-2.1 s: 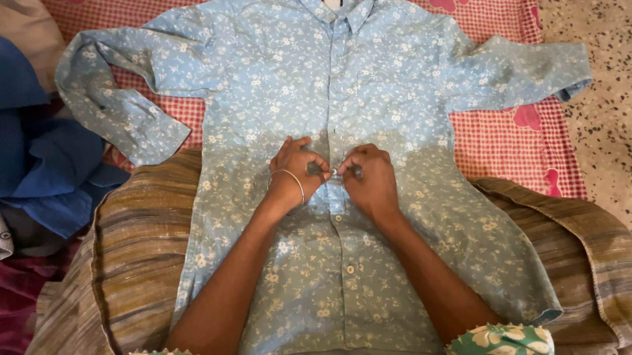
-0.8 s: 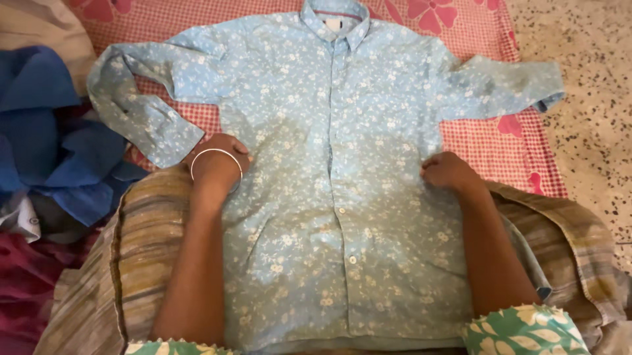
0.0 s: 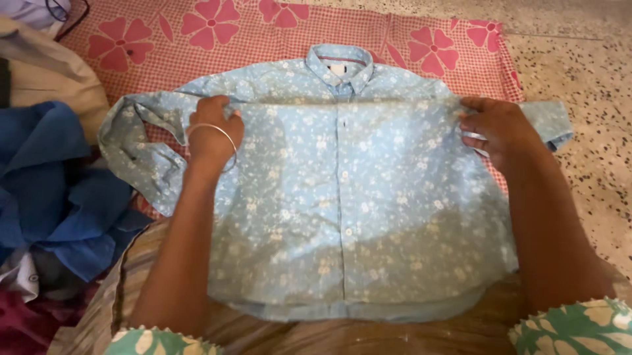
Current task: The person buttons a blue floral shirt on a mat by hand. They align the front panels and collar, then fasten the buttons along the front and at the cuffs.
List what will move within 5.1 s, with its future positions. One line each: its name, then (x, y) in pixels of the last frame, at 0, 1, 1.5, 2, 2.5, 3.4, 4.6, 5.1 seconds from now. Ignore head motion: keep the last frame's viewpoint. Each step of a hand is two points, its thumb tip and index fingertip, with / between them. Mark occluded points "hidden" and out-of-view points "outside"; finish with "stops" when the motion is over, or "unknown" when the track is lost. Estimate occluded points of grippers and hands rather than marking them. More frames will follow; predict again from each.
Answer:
light blue floral shirt: (341, 148) (332, 150) (329, 155) (327, 153) (327, 154) (324, 157) (327, 171) (323, 161)
left hand: (239, 114)/(227, 99) (333, 190)/(327, 192) (330, 185)/(329, 184) (330, 185)/(329, 182) (329, 182)/(329, 180) (325, 205)/(321, 198) (332, 244)/(321, 242) (331, 239)/(326, 235)
right hand: (461, 120)/(459, 104) (340, 190)/(338, 184) (336, 186)/(341, 180) (333, 186)/(339, 180) (334, 184)/(341, 174) (346, 221)/(342, 213) (341, 242)/(340, 234) (336, 243)/(340, 235)

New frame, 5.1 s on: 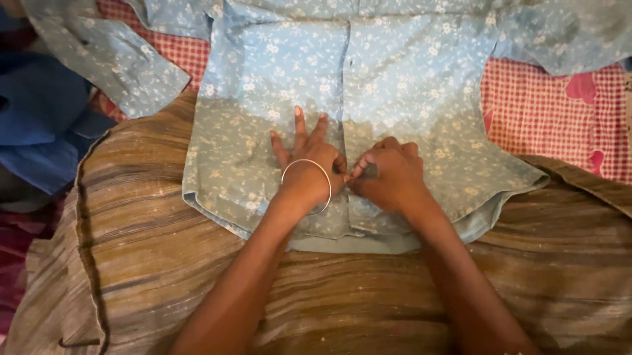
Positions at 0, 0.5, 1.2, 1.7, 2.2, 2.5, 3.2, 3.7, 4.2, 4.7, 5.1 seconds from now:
light blue floral shirt: (346, 79) (342, 76) (346, 76) (348, 74) (353, 76) (356, 90) (379, 110) (365, 80) (370, 56) (381, 77) (374, 71)
left hand: (348, 183)/(342, 178) (344, 176)/(341, 176) (345, 166)/(341, 166) (341, 164)/(341, 163) (345, 183)/(337, 170) (341, 234)/(342, 200) (159, 99)/(179, 123) (347, 68)/(337, 46) (353, 51)/(348, 39) outside outside
right hand: (354, 188)/(359, 179) (352, 178)/(361, 171) (376, 172)/(359, 165) (380, 169)/(354, 162) (381, 228)/(373, 186) (409, 222)/(407, 211) outside (424, 83)/(446, 51) (415, 65)/(421, 50) outside (511, 28)/outside

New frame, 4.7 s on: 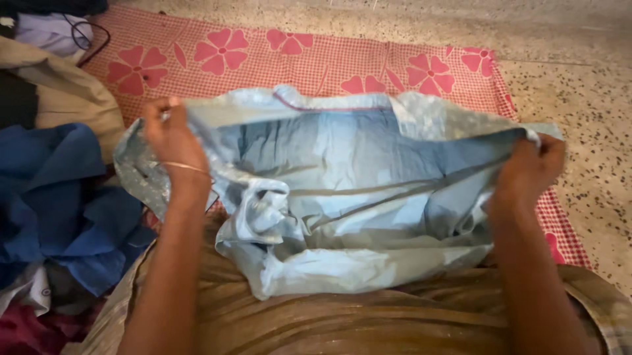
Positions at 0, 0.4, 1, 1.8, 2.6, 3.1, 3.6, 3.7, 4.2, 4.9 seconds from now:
light blue floral shirt: (341, 182) (341, 180) (330, 185) (432, 117) hidden hidden (336, 203) (330, 187) (338, 177) (339, 179)
left hand: (174, 95)/(175, 107) (264, 127)/(252, 105) (293, 152)/(301, 130) outside unknown
right hand: (517, 142)/(530, 134) (429, 150)/(452, 131) (366, 146)/(375, 127) outside unknown

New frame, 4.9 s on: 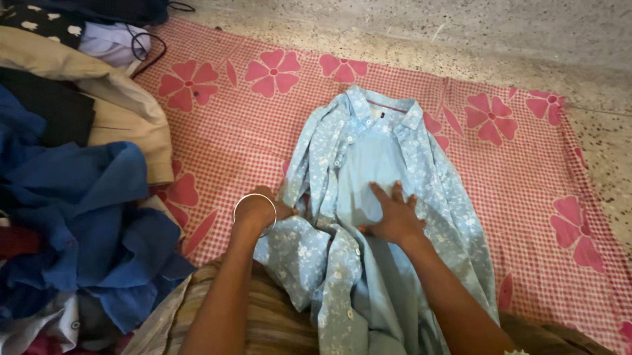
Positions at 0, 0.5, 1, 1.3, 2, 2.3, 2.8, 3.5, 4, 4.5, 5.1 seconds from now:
light blue floral shirt: (375, 222) (368, 217) (364, 225) (370, 225) (385, 217) (380, 217) (387, 217) (386, 229) (387, 236) (388, 231) (373, 226)
left hand: (294, 213)/(270, 210) (199, 130)/(189, 123) (391, 229)/(382, 194) (378, 232)/(370, 199) (377, 228)/(371, 198) (378, 228)/(372, 199) (377, 229)/(370, 198) (349, 226)/(342, 212) (333, 274)/(331, 261) (303, 227)/(298, 223) (303, 222)/(299, 221)
right hand: (359, 234)/(372, 183) (359, 236)/(374, 187) (417, 209)/(423, 190) (466, 258)/(471, 257) (573, 191)/(605, 172) (515, 244)/(544, 217) outside (464, 260)/(479, 242) (503, 305)/(500, 286) (463, 239)/(451, 221) (436, 249)/(420, 246)

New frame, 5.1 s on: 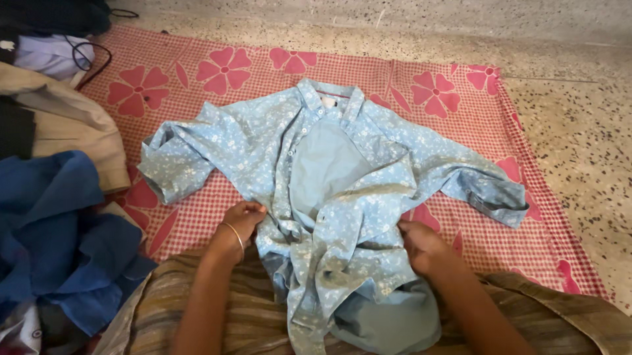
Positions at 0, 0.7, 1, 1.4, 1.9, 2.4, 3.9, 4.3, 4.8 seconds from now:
light blue floral shirt: (331, 207) (335, 204) (333, 200) (332, 201) (337, 200) (331, 188) (331, 186) (335, 192) (348, 260)
left hand: (266, 210)/(263, 211) (220, 194)/(221, 183) (224, 190)/(210, 183) (245, 227)/(231, 235) (231, 192)/(225, 199) (234, 195)/(230, 183) (246, 208)/(251, 185) (212, 216)/(230, 187) outside
right hand: (394, 224)/(380, 223) (471, 190)/(482, 192) (458, 188)/(464, 183) (431, 211)/(439, 228) (477, 196)/(481, 195) (443, 197)/(443, 192) (426, 228)/(425, 213) (459, 233)/(450, 214) (564, 317)/(548, 295)

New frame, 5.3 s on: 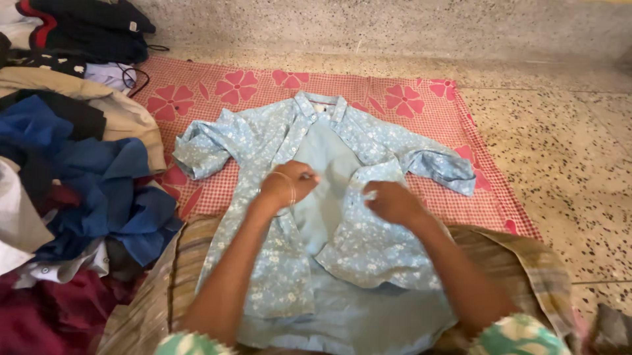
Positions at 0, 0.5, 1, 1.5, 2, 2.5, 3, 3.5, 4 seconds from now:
light blue floral shirt: (324, 217) (318, 201) (318, 197) (313, 195) (321, 191) (320, 166) (314, 158) (315, 164) (314, 163)
left hand: (320, 179)/(313, 178) (284, 210)/(283, 190) (268, 198)/(262, 189) (293, 189)/(290, 191) (314, 200)/(298, 201) (312, 118)/(322, 102) (315, 114)/(313, 108) (323, 121)/(322, 120) (321, 122)/(321, 120)
right hand: (367, 203)/(365, 192) (340, 220)/(337, 216) (349, 209)/(350, 199) (328, 238)/(324, 234) (327, 165)/(329, 160) (338, 121)/(329, 109) (327, 117)/(325, 112) stops

